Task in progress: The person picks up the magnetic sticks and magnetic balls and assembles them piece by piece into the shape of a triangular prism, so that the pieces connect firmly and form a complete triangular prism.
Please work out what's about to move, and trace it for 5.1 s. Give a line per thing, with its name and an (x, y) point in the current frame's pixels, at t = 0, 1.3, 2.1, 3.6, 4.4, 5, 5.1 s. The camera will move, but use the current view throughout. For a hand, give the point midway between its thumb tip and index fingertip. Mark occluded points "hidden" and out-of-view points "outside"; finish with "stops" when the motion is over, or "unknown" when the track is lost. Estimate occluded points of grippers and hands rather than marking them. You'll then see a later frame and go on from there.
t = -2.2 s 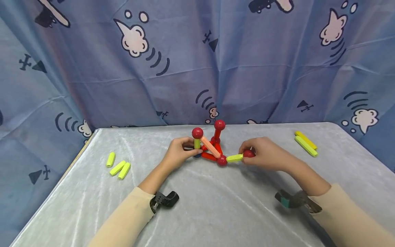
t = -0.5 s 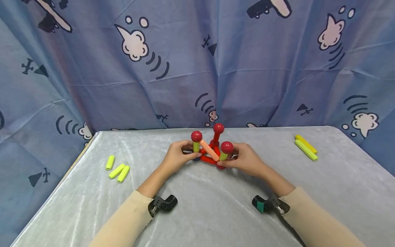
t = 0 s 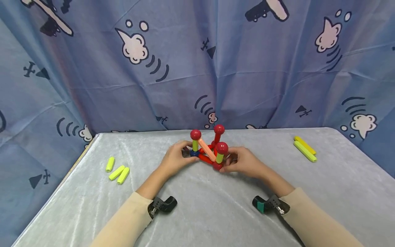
magnetic stick and ball structure: (210, 149) (211, 146) (215, 144) stops
long lime-green magnetic stick: (305, 152) (305, 152) (305, 152) (305, 152) (296, 146) (238, 129) (228, 137)
left hand: (203, 152) (213, 158) (210, 156) (213, 149) (210, 137) stops
right hand: (226, 165) (228, 149) (235, 147) (247, 144) (307, 144) (244, 129) (234, 136)

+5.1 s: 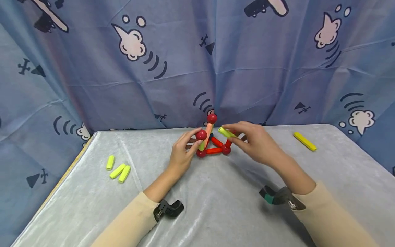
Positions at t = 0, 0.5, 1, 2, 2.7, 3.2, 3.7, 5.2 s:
long lime-green magnetic stick: (228, 134) (218, 143) (215, 146) (215, 143) (216, 143) (213, 142) (203, 132) (207, 135)
left hand: (208, 135) (209, 135) (208, 134) (208, 133) (210, 136) (206, 144) (204, 144) (210, 145)
right hand: (233, 134) (221, 143) (243, 126) (229, 149) (228, 146) (230, 150) unknown

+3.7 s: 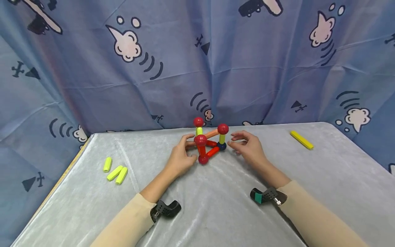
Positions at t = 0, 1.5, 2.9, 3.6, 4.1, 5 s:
long yellow magnetic stick: (302, 140) (302, 140) (243, 120) (215, 143) (214, 144) (212, 145)
left hand: (201, 144) (207, 145) (203, 134) stops

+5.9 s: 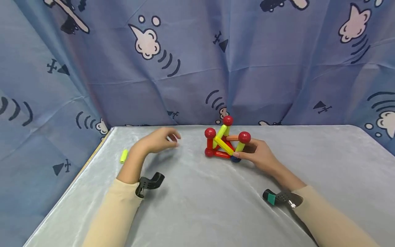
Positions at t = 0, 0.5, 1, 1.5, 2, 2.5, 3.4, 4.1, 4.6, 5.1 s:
magnetic stick and ball structure: (225, 141) (226, 141) (226, 141) (225, 140) (226, 142) (225, 142) (236, 141) (228, 136) stops
long lime-green magnetic stick: (220, 134) (221, 134) (220, 134) (220, 133) (217, 145) (223, 129) (229, 142) stops
long yellow magnetic stick: (224, 145) (224, 146) (225, 147) (225, 146) (227, 148) (226, 147) hidden (233, 132) stops
short lime-green magnetic stick: (131, 165) (128, 166) (145, 145) (200, 124) (226, 135) (226, 136) (246, 131) (235, 123) stops
left hand: (185, 143) (145, 161) (154, 147) (211, 126) (237, 137) (228, 137) (227, 123) (222, 144) (175, 142) (164, 144)
right hand: (238, 147) (242, 144) (248, 135) (247, 138) (246, 139) (244, 138) (256, 133) (246, 147) (249, 130) (249, 131)

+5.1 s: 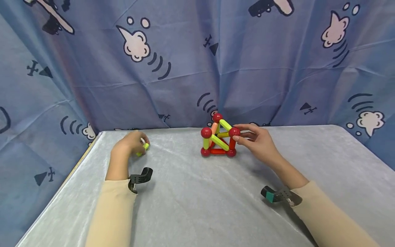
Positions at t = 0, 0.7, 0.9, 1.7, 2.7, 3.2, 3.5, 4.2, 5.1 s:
magnetic stick and ball structure: (219, 138) (221, 139) (222, 139) (222, 140) (228, 141) (226, 143) (226, 140) stops
long lime-green magnetic stick: (220, 143) (222, 144) (223, 145) (222, 147) hidden hidden hidden (231, 136) (231, 136)
short lime-green magnetic stick: (143, 149) (222, 130) (224, 134) (224, 135) (238, 132) (238, 133) (237, 127) stops
short lime-green magnetic stick: (114, 162) (114, 162) (114, 162) (114, 162) (114, 162) (114, 162) (114, 162) (125, 156) (130, 154)
left hand: (155, 147) (231, 129) (232, 132) (230, 134) (243, 150) (172, 129) (136, 140) (137, 154) (137, 150)
right hand: (240, 133) (239, 133) (239, 133) (238, 134) (249, 123) (238, 137) (242, 135) stops

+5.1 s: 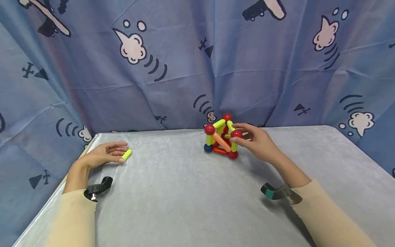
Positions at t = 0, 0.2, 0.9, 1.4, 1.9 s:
short lime-green magnetic stick: (127, 155) (126, 154) (186, 124) (225, 131) (225, 134)
left hand: (133, 152) (136, 154) (195, 126) (232, 133) (231, 136)

